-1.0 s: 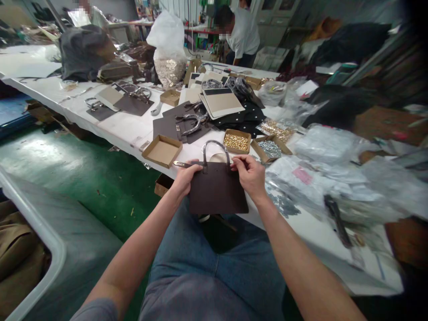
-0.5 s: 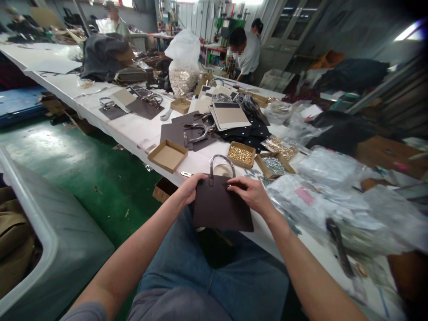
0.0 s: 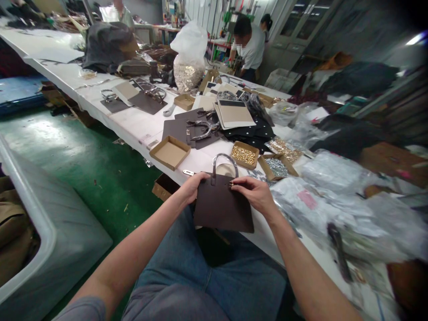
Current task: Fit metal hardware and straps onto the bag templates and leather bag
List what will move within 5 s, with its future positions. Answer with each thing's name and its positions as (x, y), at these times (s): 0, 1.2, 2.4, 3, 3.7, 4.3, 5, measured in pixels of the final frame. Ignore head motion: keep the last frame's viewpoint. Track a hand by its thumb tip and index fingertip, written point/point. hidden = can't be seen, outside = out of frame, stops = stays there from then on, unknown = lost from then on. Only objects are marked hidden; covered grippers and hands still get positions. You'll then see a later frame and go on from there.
right hand: (233, 186)/(234, 182) (229, 186)/(224, 188) (225, 188)/(225, 193) (226, 187)/(227, 192) (224, 187)/(227, 193) (230, 189)/(223, 181) (230, 188)/(230, 194)

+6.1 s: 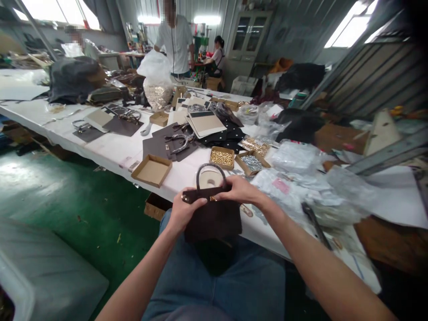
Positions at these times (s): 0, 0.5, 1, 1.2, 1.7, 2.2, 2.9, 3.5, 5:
brown leather bag panel with handle: (214, 214) (214, 224) (214, 229) (217, 230) (215, 230) (216, 196) (230, 205) (321, 251) (219, 217)
small gold clasp: (213, 198) (213, 218) (209, 215) (212, 221) (215, 209) (217, 195) (233, 195) hidden hidden
left hand: (207, 199)/(200, 193) (206, 210)/(197, 203) (202, 208)/(197, 208) (205, 213)/(200, 207) (205, 210)/(199, 216) unknown
right hand: (216, 197)/(221, 193) (216, 209)/(217, 210) (214, 211)/(216, 213) (216, 213)/(215, 214) (218, 210)/(216, 212) (226, 206)/(226, 195) (217, 232)/(227, 203) (307, 258)/(306, 234) (224, 195)/(223, 190)

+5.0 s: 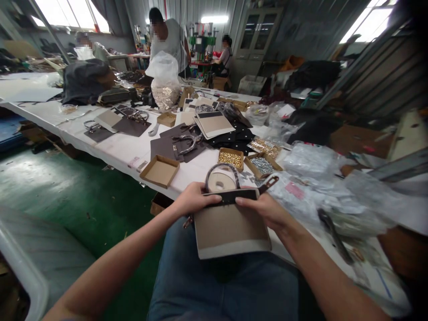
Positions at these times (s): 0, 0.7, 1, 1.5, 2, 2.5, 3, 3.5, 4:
brown leather bag panel with handle: (231, 223) (226, 201) (226, 201) (223, 202) (224, 206) (225, 204) stops
left hand: (222, 200)/(216, 199) (217, 180)/(207, 180) (218, 181)/(208, 178) (221, 180)/(210, 177) (225, 184)/(220, 176) (225, 185)/(220, 177) (223, 183)/(218, 176) stops
right hand: (236, 201)/(234, 194) (228, 181)/(235, 173) (228, 182)/(233, 174) (229, 184)/(237, 174) (232, 185)/(248, 172) (237, 185)/(250, 175) (374, 217)/(366, 216) (366, 220)/(355, 217) unknown

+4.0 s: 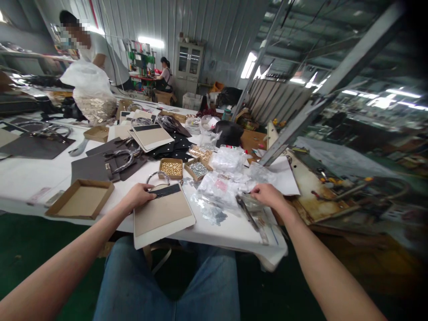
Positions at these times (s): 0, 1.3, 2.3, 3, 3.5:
small silver backing plate: hidden (166, 196) (154, 195) stops

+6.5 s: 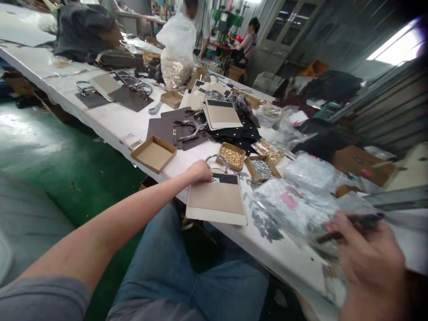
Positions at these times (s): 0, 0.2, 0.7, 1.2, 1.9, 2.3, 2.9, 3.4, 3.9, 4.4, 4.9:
brown leather bag panel with handle: hidden (216, 199) (211, 197) (208, 198) (210, 198) (209, 198) (208, 197) (209, 198) (209, 198) (205, 198) (206, 198)
black metal hand tool: (351, 227) (274, 186) (230, 169) (221, 168) (228, 168) (224, 167) (224, 170) (221, 169) (224, 183) (216, 185) (211, 178)
right hand: (340, 218)/(342, 216) (284, 163)/(275, 181) (231, 151)/(230, 169) (218, 153)/(219, 168) (228, 149)/(228, 168) (223, 149)/(224, 167) (227, 152)/(229, 169) (220, 150)/(222, 168) (227, 172)/(224, 187) (213, 175)/(212, 189) (211, 162)/(210, 179)

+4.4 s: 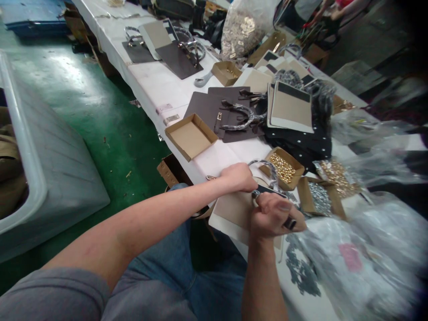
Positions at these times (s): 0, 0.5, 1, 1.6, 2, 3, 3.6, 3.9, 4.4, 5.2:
brown leather bag panel with handle: (241, 212) (241, 212) (243, 212) (251, 218) (248, 218) (247, 216) (244, 212) (243, 211) (251, 216) (259, 235)
small silver backing plate: (255, 193) hidden hidden hidden hidden hidden hidden hidden (258, 193) (272, 209)
black metal hand tool: (276, 212) (274, 201) (279, 180) (270, 175) (266, 175) (273, 173) (279, 187) (280, 193) (325, 195) (295, 212)
left hand: (250, 190)/(250, 184) (252, 190)/(249, 184) (253, 193)/(250, 186) (257, 193)/(253, 183) (253, 187)/(254, 182) (251, 186)/(250, 182) (250, 185)/(250, 179) (251, 185)/(249, 180) (252, 186)/(254, 179) (274, 205)/(269, 195)
right hand: (281, 200)/(266, 214) (287, 180)/(268, 200) (279, 151)/(275, 175) (272, 139)/(280, 158) (259, 143)/(267, 157) (269, 144)/(275, 162) (289, 163)/(278, 181) (289, 169)/(279, 188) (306, 183)/(314, 198) (288, 208)/(297, 219)

